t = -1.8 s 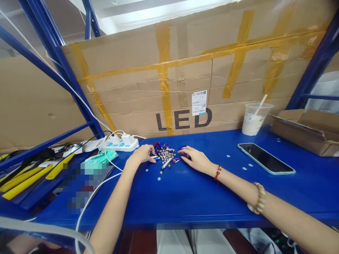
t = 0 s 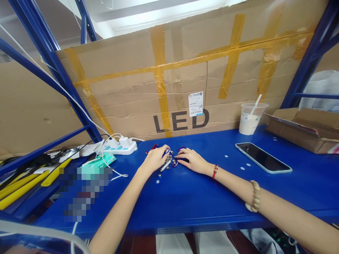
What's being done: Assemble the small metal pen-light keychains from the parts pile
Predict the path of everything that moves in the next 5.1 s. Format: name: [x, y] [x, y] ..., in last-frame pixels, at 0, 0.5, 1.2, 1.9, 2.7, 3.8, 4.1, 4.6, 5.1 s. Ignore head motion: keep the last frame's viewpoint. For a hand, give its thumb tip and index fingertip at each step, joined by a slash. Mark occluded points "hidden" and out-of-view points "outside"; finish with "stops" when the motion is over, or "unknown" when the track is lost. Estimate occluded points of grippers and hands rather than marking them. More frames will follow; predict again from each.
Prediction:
blue pen-light barrel: [166, 152] [166, 144] [167, 149] hidden hidden hidden hidden hidden hidden
left hand: [168, 152]/[171, 151] [168, 146]/[169, 143] [172, 151]/[170, 149] [176, 157]/[174, 155] [168, 147]/[166, 150] [178, 155]/[174, 157] [177, 156]/[175, 156] [177, 157]/[175, 156] [176, 155]/[174, 155]
right hand: [177, 161]/[173, 158] [176, 164]/[171, 160] [182, 157]/[180, 157] [179, 154]/[176, 154] [178, 156]/[173, 147] [182, 156]/[182, 157] [182, 157]/[181, 157] [181, 152]/[180, 151] [179, 154]/[177, 154]

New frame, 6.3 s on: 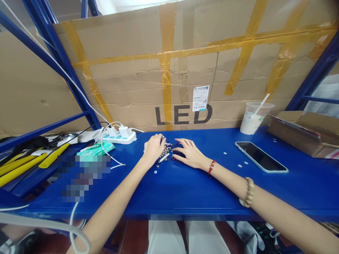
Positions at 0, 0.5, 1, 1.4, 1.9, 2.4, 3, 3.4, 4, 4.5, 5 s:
left hand: [164, 138]/[163, 141] [174, 147]/[174, 148] [178, 149]/[178, 147] [178, 149]/[177, 147] [175, 147]/[174, 145] [170, 141]/[169, 142] [169, 140]/[167, 141] [169, 142]/[168, 142] [173, 145]/[173, 145] [177, 143]/[180, 144] [180, 146]/[183, 147]
right hand: [173, 156]/[172, 150] [182, 147]/[181, 149] [180, 149]/[180, 150] [180, 145]/[179, 145] [178, 144]/[175, 145] [178, 144]/[176, 144] [174, 158]/[173, 157] [177, 149]/[178, 149] [182, 144]/[181, 143] [182, 140]/[181, 141] [180, 143]/[180, 144]

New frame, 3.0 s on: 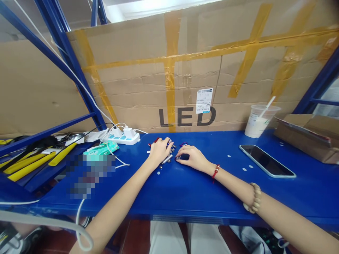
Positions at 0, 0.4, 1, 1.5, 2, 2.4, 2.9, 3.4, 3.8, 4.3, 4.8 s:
blue pen-light barrel: hidden hidden hidden [179, 144] [178, 148] [179, 150] [180, 151] [173, 142] [164, 140] [151, 134] [155, 135]
left hand: [173, 142]/[170, 142] [172, 143]/[171, 144] [177, 147]/[176, 146] [181, 145]/[183, 146] [183, 147]/[186, 149] [184, 150]/[187, 151] [184, 153]/[185, 152] [177, 142]/[178, 140] [171, 137]/[169, 140] [157, 130]/[153, 133] [160, 134]/[158, 136]
right hand: [177, 160]/[176, 159] [180, 151]/[181, 151] [185, 145]/[185, 144] [185, 142]/[184, 143] [184, 145]/[183, 146] [185, 147]/[187, 150] [184, 150]/[186, 153] [183, 149]/[182, 146] [181, 159]/[181, 158] [185, 151]/[184, 149] [169, 143]/[169, 145]

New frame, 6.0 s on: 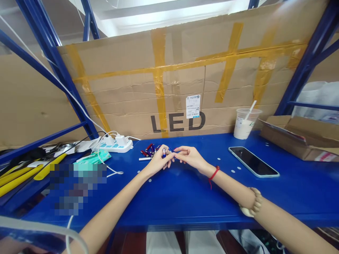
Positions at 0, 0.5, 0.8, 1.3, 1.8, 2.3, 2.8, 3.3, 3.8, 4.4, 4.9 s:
blue pen-light barrel: [164, 153] [168, 160] [166, 159] [161, 153] [161, 153] [166, 152] [170, 151] [172, 157] [202, 142] [206, 141] [208, 143]
blue end cap with keychain clasp: [176, 154] [180, 149] [178, 154] [174, 154] [175, 155] [175, 149] [174, 147] [178, 156] hidden hidden [213, 147]
left hand: [176, 152]/[168, 153] [175, 147]/[171, 154] [177, 151]/[168, 153] [173, 149]/[165, 151] [173, 151]/[166, 152] [171, 150]/[170, 155] [173, 153]/[174, 154] [174, 159]/[175, 156] [157, 143]/[155, 144] [152, 159]/[149, 158] [157, 149]/[155, 152]
right hand: [173, 154]/[173, 152] [175, 152]/[175, 151] [173, 155]/[175, 154] [173, 157]/[170, 153] [173, 159]/[172, 162] [177, 150]/[174, 150] [176, 150]/[172, 148] [173, 159]/[169, 151] [206, 141]/[202, 140] [208, 144]/[206, 141] [168, 167]/[161, 160]

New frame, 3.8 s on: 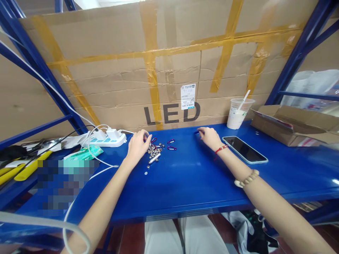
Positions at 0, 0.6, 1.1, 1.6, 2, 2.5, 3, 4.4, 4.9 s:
blue pen-light barrel: [197, 133] [201, 131] [205, 133] stops
silver pen-light barrel: hidden hidden hidden [155, 142] [156, 141] [151, 133] [163, 140] [149, 138] [151, 138]
left hand: [151, 135]/[150, 137] [147, 151]/[144, 151] [152, 142]/[150, 144] [155, 134]/[154, 143] [155, 132]/[154, 143] [151, 131]/[152, 135] [164, 142]/[167, 136] [154, 132]/[152, 135] [157, 134]/[156, 137]
right hand: [200, 132]/[197, 130] [203, 134]/[201, 132] [164, 159]/[157, 153] [163, 161]/[160, 152] [163, 160]/[162, 153] [167, 154]/[168, 154] [174, 137]/[171, 136] [161, 161]/[156, 153] [160, 164]/[156, 154]

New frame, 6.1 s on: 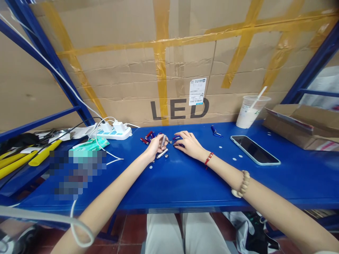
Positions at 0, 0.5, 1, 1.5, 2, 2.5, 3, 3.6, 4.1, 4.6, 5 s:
left hand: [165, 133]/[167, 140] [173, 134]/[172, 142] [174, 133]/[173, 142] [158, 130]/[162, 132] [163, 132]/[166, 135] [164, 134]/[167, 136] [169, 136]/[171, 139] [171, 138]/[171, 142] [171, 137]/[172, 141] [165, 133]/[167, 137] [168, 132]/[169, 134]
right hand: [175, 146]/[174, 147] [174, 140]/[171, 139] [174, 139]/[172, 140] [171, 148]/[166, 144] [174, 148]/[160, 149] [172, 150]/[173, 150] [173, 150]/[175, 149] [171, 139]/[170, 141] [172, 140]/[168, 137] [167, 157]/[167, 156] [170, 152]/[168, 150]

